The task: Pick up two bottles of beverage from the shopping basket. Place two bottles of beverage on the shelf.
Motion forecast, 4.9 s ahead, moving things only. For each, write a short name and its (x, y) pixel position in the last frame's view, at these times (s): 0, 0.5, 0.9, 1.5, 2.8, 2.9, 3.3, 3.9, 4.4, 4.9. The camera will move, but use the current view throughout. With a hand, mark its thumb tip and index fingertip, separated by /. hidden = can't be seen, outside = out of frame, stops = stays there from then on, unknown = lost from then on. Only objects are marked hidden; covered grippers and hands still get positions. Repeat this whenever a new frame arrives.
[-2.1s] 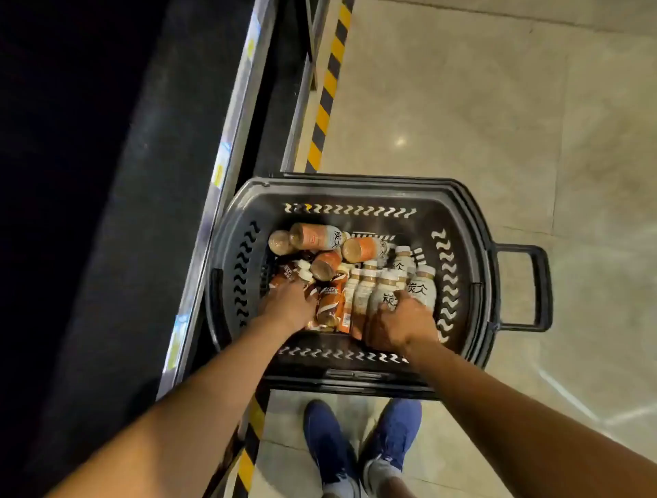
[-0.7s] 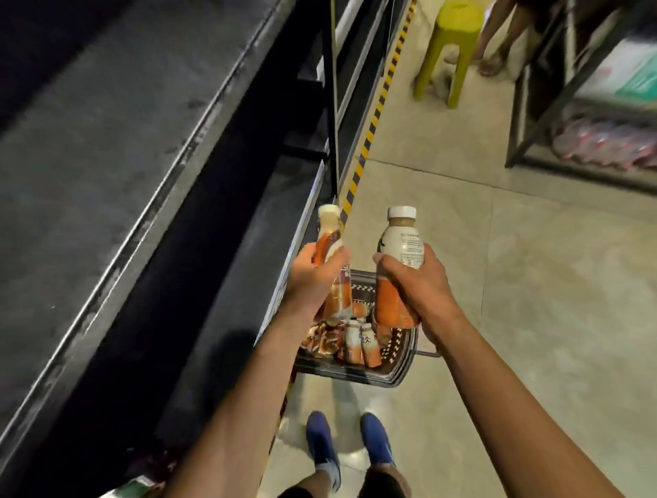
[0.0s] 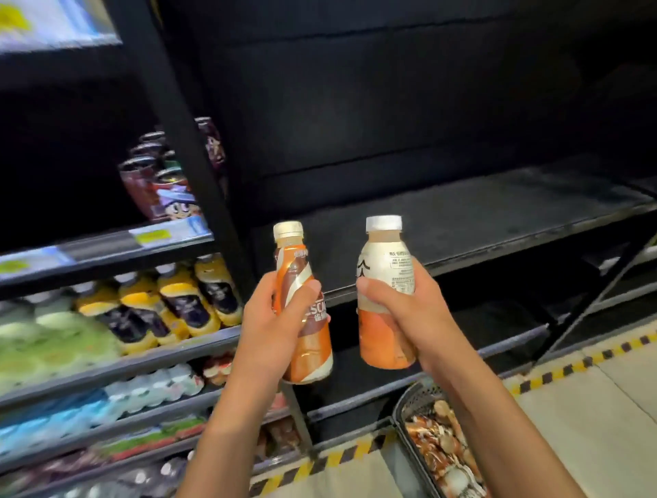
brown Nescafe coffee bottle: (301, 305) outside outside outside (16, 153) (14, 152) (18, 151) (10, 150) stops
white and orange latte bottle: (386, 294) outside outside (8, 173) (56, 148) (55, 147) (57, 146) (46, 150) stops
left hand: (315, 282)/(311, 280) outside outside outside (28, 151)/(19, 158) (27, 150)/(17, 157) (22, 148)/(16, 155) (9, 151)/(2, 153) outside (326, 393)/(312, 387)
right hand: (360, 284)/(371, 266) outside outside outside (32, 157)/(74, 143) (31, 156)/(72, 142) (33, 156)/(73, 142) (24, 149)/(63, 153) (9, 194)/(74, 211) (364, 424)/(408, 449)

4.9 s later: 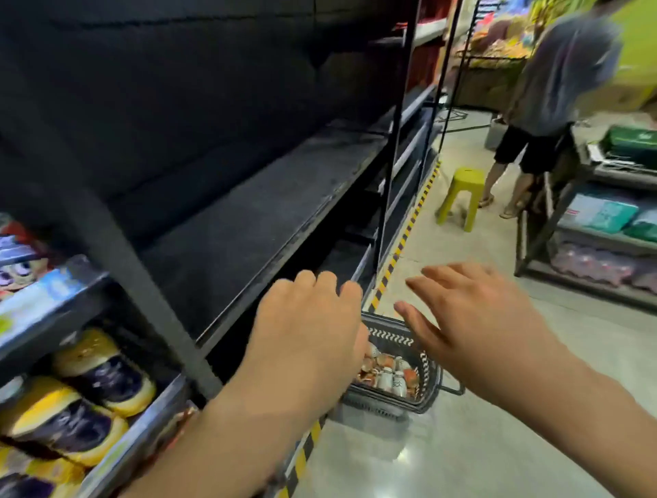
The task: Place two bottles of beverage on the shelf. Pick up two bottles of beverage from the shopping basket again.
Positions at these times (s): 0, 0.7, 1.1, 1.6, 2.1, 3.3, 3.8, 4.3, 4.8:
brown Nescafe coffee bottle: hidden hidden hidden (374, 370) (373, 372) (385, 168) (114, 305) hidden hidden
white and orange latte bottle: hidden hidden (404, 334) (398, 384) (398, 386) (403, 182) (187, 256) hidden outside
left hand: (364, 301)/(350, 309) (399, 296)/(397, 298) (389, 325)/(388, 324) (378, 378)/(369, 375) (379, 383)/(365, 371) (379, 198)/(362, 188) (157, 303)/(61, 311) unknown
right hand: (398, 301)/(416, 307) (441, 307)/(444, 306) (419, 336)/(419, 333) (391, 385)/(410, 383) (389, 382)/(406, 384) (386, 187)/(393, 181) (150, 284)/(147, 244) unknown

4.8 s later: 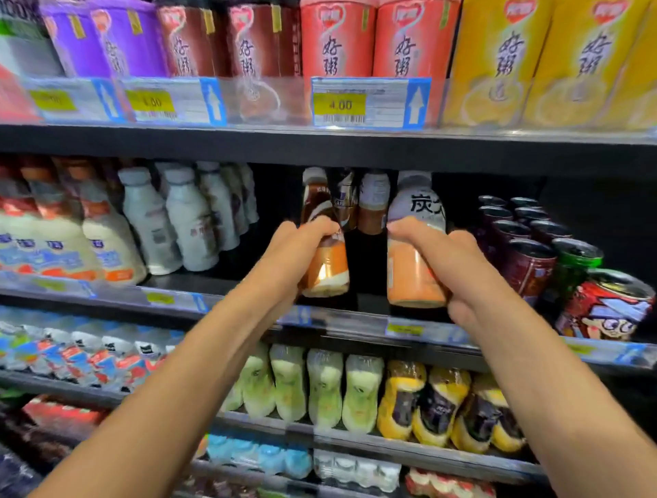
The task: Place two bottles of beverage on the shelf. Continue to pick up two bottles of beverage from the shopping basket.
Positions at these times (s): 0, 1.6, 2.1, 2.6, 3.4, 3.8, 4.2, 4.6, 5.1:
brown Nescafe coffee bottle: (321, 234) (320, 192) stops
white and orange latte bottle: (416, 240) (405, 198) stops
left hand: (343, 228)/(328, 234) (331, 205)/(318, 197) (329, 190)/(317, 188) (408, 255)/(396, 255) outside outside outside outside outside
right hand: (390, 229)/(404, 237) (387, 205)/(416, 197) (391, 206)/(423, 205) (426, 250)/(448, 256) outside outside outside outside outside

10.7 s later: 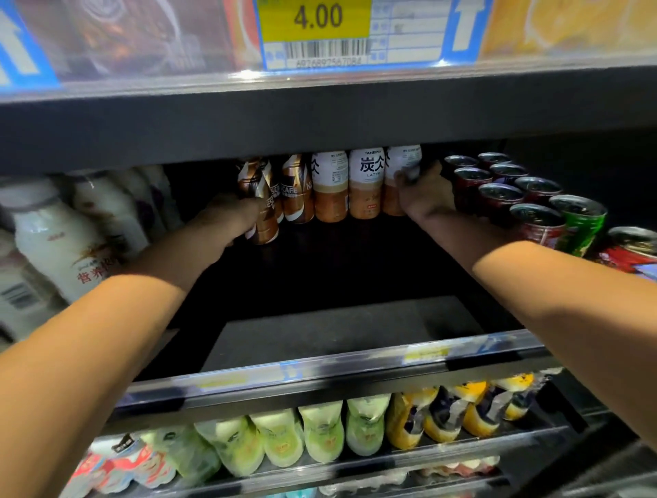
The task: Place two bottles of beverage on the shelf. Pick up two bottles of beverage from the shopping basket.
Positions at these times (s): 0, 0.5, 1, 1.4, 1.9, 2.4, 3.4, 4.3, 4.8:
left hand: (266, 199)/(261, 220) (442, 284)/(424, 292) outside outside outside outside outside outside outside
right hand: (400, 172)/(431, 167) (495, 290)/(514, 287) outside outside outside outside outside outside outside

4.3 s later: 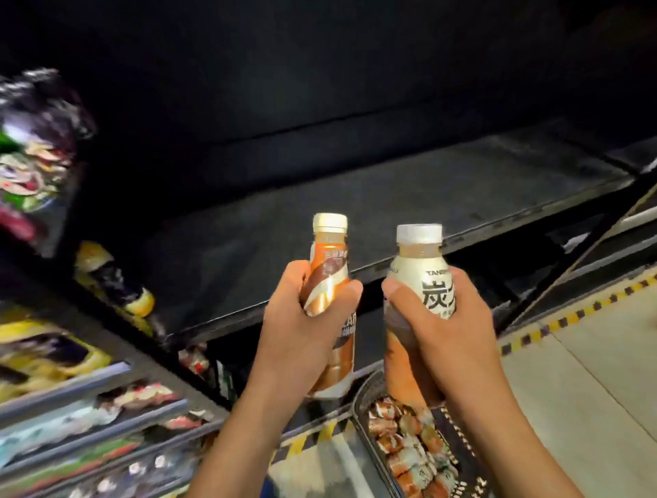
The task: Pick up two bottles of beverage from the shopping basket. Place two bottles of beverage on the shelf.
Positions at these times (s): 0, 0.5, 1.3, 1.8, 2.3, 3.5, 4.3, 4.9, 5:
brown Nescafe coffee bottle: (330, 306) outside outside outside outside outside outside outside outside
white and orange latte bottle: (419, 314) outside outside outside outside outside outside outside outside
left hand: (358, 282)/(340, 286) outside outside outside outside outside outside outside outside
right hand: (391, 284)/(410, 274) outside outside outside outside outside outside outside outside

